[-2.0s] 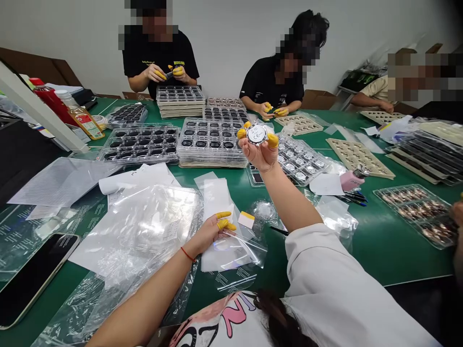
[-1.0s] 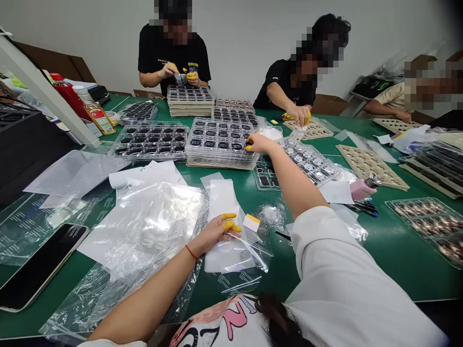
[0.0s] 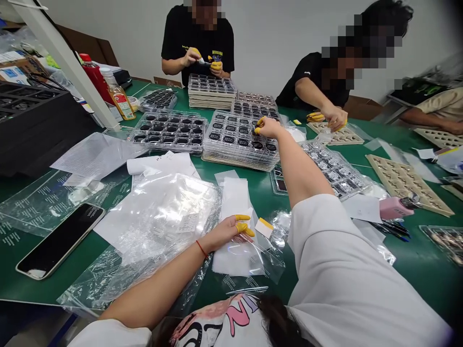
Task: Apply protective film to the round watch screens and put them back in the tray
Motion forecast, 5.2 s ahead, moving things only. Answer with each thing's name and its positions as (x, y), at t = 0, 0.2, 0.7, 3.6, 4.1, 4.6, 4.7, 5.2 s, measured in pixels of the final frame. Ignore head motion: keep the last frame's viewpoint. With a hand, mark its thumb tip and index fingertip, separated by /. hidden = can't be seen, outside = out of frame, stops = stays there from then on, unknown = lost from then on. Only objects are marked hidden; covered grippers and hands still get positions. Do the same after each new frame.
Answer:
clear protective film sheet: (260, 255) (260, 256) (259, 257) (247, 249) (248, 252) (253, 251) (249, 252) (247, 251)
round silver watch: (259, 126) (276, 113) (292, 119) hidden hidden hidden hidden hidden
round silver watch: hidden hidden hidden hidden (249, 128) (248, 147) (251, 151) (257, 166)
left hand: (249, 224)/(250, 220) (250, 225)/(250, 220) (248, 224)/(249, 219) (250, 235)/(256, 224) (252, 228)/(255, 223) stops
right hand: (258, 127)/(259, 122) (275, 113)/(266, 110) (293, 115)/(263, 110) (232, 129)/(233, 122) (250, 135)/(246, 125) (251, 158)/(254, 145) (257, 154)/(255, 148) (271, 171)/(245, 160)

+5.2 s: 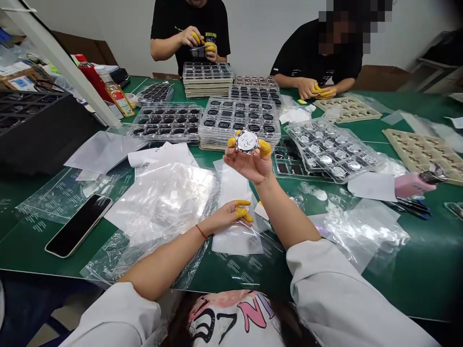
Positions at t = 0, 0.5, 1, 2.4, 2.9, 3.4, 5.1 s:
round silver watch: (247, 142) (245, 142) (241, 145) (227, 111) hidden hidden hidden
round silver watch: hidden hidden hidden hidden (229, 103) (226, 93) hidden
right hand: (261, 145)/(236, 138) (248, 145)/(241, 141) (240, 151)/(234, 144) (224, 112)/(229, 108) (224, 107)/(231, 97) (227, 85)/(221, 88) (202, 106)/(210, 102)

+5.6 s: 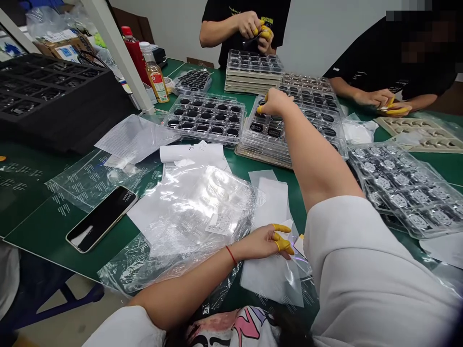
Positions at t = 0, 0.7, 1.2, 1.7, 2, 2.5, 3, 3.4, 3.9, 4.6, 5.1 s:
clear tray of silver watches: (409, 188) (409, 188) (409, 188) (409, 188) (409, 188) (409, 188) (409, 188) (409, 188) (409, 188) (420, 188) outside
round silver watch: (262, 104) (302, 105) (292, 114) (263, 97) (264, 101) hidden hidden hidden hidden hidden hidden
round silver watch: hidden hidden hidden hidden hidden (262, 116) (260, 116) (309, 93) (264, 121) hidden hidden
left hand: (294, 248)/(292, 233) (286, 250)/(291, 234) (286, 250)/(291, 234) (285, 253)/(292, 234) (290, 250)/(293, 234) (281, 252)/(291, 235) (285, 253)/(292, 234) (283, 252)/(291, 234) (295, 249)/(290, 234) (292, 243)/(283, 224) (290, 235)/(278, 219)
right hand: (257, 112)/(264, 101) (335, 100)/(281, 95) (316, 115)/(262, 105) (259, 99)/(262, 94) (258, 108)/(267, 98) (256, 126)/(255, 119) (256, 124)/(253, 115) (269, 117)/(258, 103) (258, 127)/(258, 119) (444, 215)/(444, 216) outside

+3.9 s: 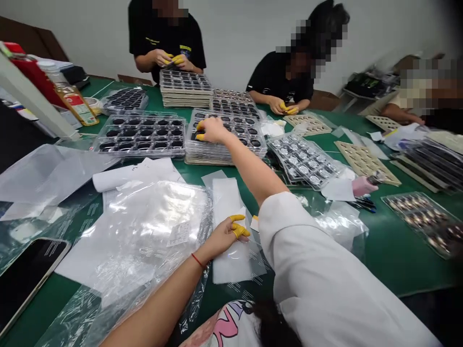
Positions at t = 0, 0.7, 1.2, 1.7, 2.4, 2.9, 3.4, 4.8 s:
clear tray of silver watches: (305, 160) (309, 159) (330, 159) (351, 172) (375, 225) (409, 258) outside hidden
clear protective film sheet: (246, 251) (246, 253) (250, 247) (251, 250) (305, 303) (308, 322) outside (247, 246)
left hand: (248, 230)/(245, 219) (245, 225)/(238, 213) (242, 220)/(234, 210) (244, 220)/(235, 210) (297, 242)/(277, 244) (295, 267)/(276, 255) (304, 300)/(281, 278) (235, 207)/(232, 202)
right hand: (198, 137)/(196, 130) (324, 172)/(325, 173) (345, 170)/(347, 163) (395, 205)/(392, 196) (422, 252)/(412, 239) outside/(453, 275) outside unknown

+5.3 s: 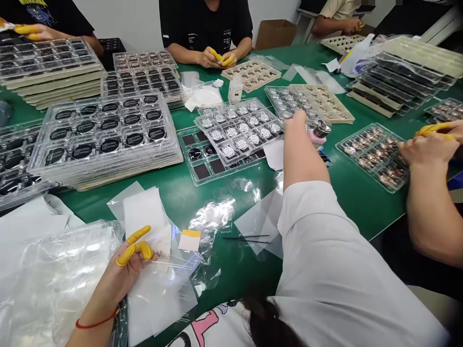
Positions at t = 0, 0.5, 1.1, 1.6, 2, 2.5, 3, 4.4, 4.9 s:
clear tray of silver watches: (240, 129) (240, 129) (233, 124) (245, 123) (168, 149) (140, 174) (146, 176) (136, 190) (136, 190)
clear protective film sheet: (170, 280) (175, 275) (181, 271) (181, 273) (165, 290) (160, 273) (166, 259) (176, 273) (170, 270)
round silver watch: hidden hidden hidden hidden (254, 187) (193, 193) (195, 194) (192, 200) (192, 200)
left hand: (138, 245)/(145, 229) (141, 245)/(154, 228) (142, 248)/(154, 228) (143, 247)/(155, 228) (120, 267)/(147, 231) (103, 236)/(120, 233) (112, 235)/(124, 231) (133, 236)/(147, 236) (139, 236)/(149, 236)

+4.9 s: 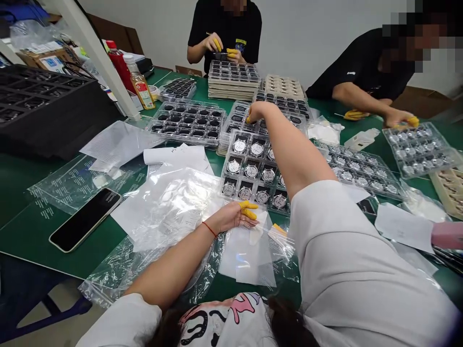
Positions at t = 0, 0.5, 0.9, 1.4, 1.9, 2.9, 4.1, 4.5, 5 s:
clear protective film sheet: (264, 243) (265, 243) (264, 245) (264, 243) (266, 247) (290, 291) (273, 307) (264, 310) (272, 317)
round silver watch: hidden (256, 105) (285, 90) (262, 102) (267, 114) hidden hidden hidden hidden
round silver watch: (297, 205) (297, 205) (297, 205) (297, 205) (297, 205) (299, 203) (273, 258) (269, 265) (277, 278)
left hand: (249, 204)/(258, 209) (248, 205)/(258, 208) (248, 204)/(258, 208) (249, 206)/(258, 208) (248, 206)/(259, 208) (291, 250)/(289, 242) (277, 262)/(275, 240) (277, 284)/(278, 246) (284, 302)/(278, 264)
right hand: (242, 120)/(249, 116) (248, 106)/(252, 107) (274, 88)/(264, 92) (257, 100)/(255, 99) (264, 116)/(263, 111) (298, 208)/(296, 197) (279, 254)/(273, 244) (272, 266)/(269, 266) (258, 221)/(260, 213)

